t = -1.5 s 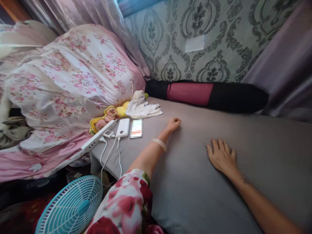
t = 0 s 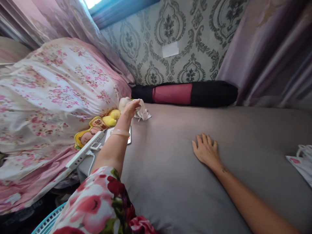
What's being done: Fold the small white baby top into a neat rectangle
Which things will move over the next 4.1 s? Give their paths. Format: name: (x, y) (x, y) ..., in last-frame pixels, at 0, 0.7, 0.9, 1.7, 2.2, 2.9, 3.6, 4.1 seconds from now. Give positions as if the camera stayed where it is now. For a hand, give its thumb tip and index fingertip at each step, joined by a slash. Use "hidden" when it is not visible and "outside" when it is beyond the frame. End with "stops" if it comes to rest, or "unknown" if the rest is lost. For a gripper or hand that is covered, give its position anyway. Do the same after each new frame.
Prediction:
small white baby top with blue trim: (140, 110) (169, 110) (174, 114) (197, 130) (201, 137) (198, 134) (203, 128) (205, 129)
left hand: (140, 100)/(138, 102) (178, 104)/(175, 101) unknown
right hand: (195, 142)/(198, 136) (195, 141)/(194, 132) (194, 140)/(192, 130) (235, 120)/(230, 137) (211, 128)/(213, 128) (211, 126)/(210, 128) (225, 121)/(223, 122) (226, 121)/(224, 123)

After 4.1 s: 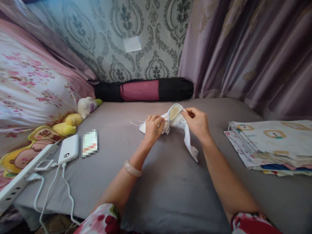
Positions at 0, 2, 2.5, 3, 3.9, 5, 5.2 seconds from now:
small white baby top with blue trim: (173, 120) (162, 106) (162, 105) (165, 115) (165, 108) (160, 152) (164, 148)
left hand: (164, 121)/(165, 120) (141, 88)/(139, 89) (140, 97)/(139, 97) (145, 99)/(143, 101) (145, 86)/(142, 90) (135, 111)/(135, 113) (147, 121)/(147, 122)
right hand: (182, 111)/(182, 113) (182, 80)/(182, 85) (180, 96)/(183, 99) unknown

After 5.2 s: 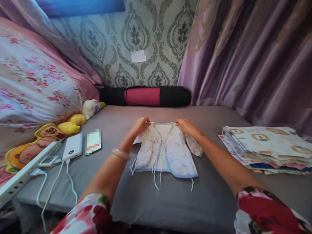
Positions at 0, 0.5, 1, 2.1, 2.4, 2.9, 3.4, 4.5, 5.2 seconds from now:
small white baby top with blue trim: (164, 149) (164, 150) (164, 149) (161, 135) stops
left hand: (150, 123)/(149, 124) (150, 128)/(150, 128) (154, 125)/(153, 125) (145, 116)/(142, 121) (141, 120)/(138, 123) (133, 127)/(130, 128) (127, 120)/(128, 121) (131, 129)/(127, 129) (142, 143)/(141, 141)
right hand: (176, 124)/(176, 126) (174, 128)/(173, 129) (170, 125)/(170, 126) (177, 117)/(178, 122) (183, 124)/(186, 129) (189, 128)/(192, 129) (196, 120)/(196, 120) (196, 135)/(194, 134) (182, 145)/(183, 145)

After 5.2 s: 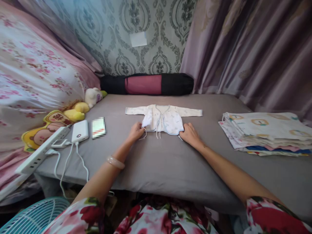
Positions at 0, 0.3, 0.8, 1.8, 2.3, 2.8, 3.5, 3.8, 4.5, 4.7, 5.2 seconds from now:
left hand: (144, 128)/(143, 127) (139, 129)/(141, 125) (136, 132)/(139, 126) (152, 126)/(154, 125) (159, 123)/(160, 126) (162, 128)/(164, 129) (146, 123)/(143, 122) (145, 124)/(143, 123) (156, 123)/(156, 119) (158, 124)/(155, 119) (159, 126)/(156, 118)
right hand: (183, 131)/(183, 130) (188, 131)/(186, 129) (190, 135)/(191, 134) (168, 128)/(167, 127) (165, 120)/(167, 119) (163, 121)/(163, 120) (184, 120)/(184, 125) (181, 125)/(183, 124) (163, 109)/(162, 111) (160, 112)/(160, 112) (160, 112)/(161, 112)

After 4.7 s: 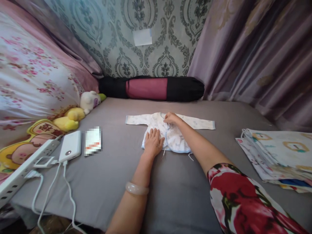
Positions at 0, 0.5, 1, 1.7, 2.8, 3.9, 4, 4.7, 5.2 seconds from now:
left hand: (163, 138)/(159, 130) (164, 141)/(160, 130) (166, 144)/(160, 132) (167, 139)/(165, 140) (166, 138)/(169, 133) (173, 144)/(169, 134) unknown
right hand: (165, 122)/(165, 122) (165, 122)/(166, 122) (168, 120)/(168, 120) (174, 120)/(171, 120) (168, 140)/(166, 133) (171, 120)/(174, 115) (172, 119)/(174, 114) (150, 124)/(151, 120) (153, 118)/(155, 113)

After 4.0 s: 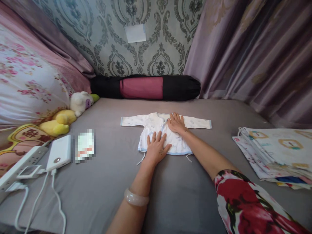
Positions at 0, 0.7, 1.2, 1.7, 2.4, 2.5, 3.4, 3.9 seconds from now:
right hand: (169, 119)/(171, 114) (146, 125)/(147, 121) (149, 118)/(151, 113) (168, 123)/(169, 117) (161, 156)/(160, 144) (161, 159)/(159, 146) (177, 143)/(178, 135) (200, 123)/(196, 122)

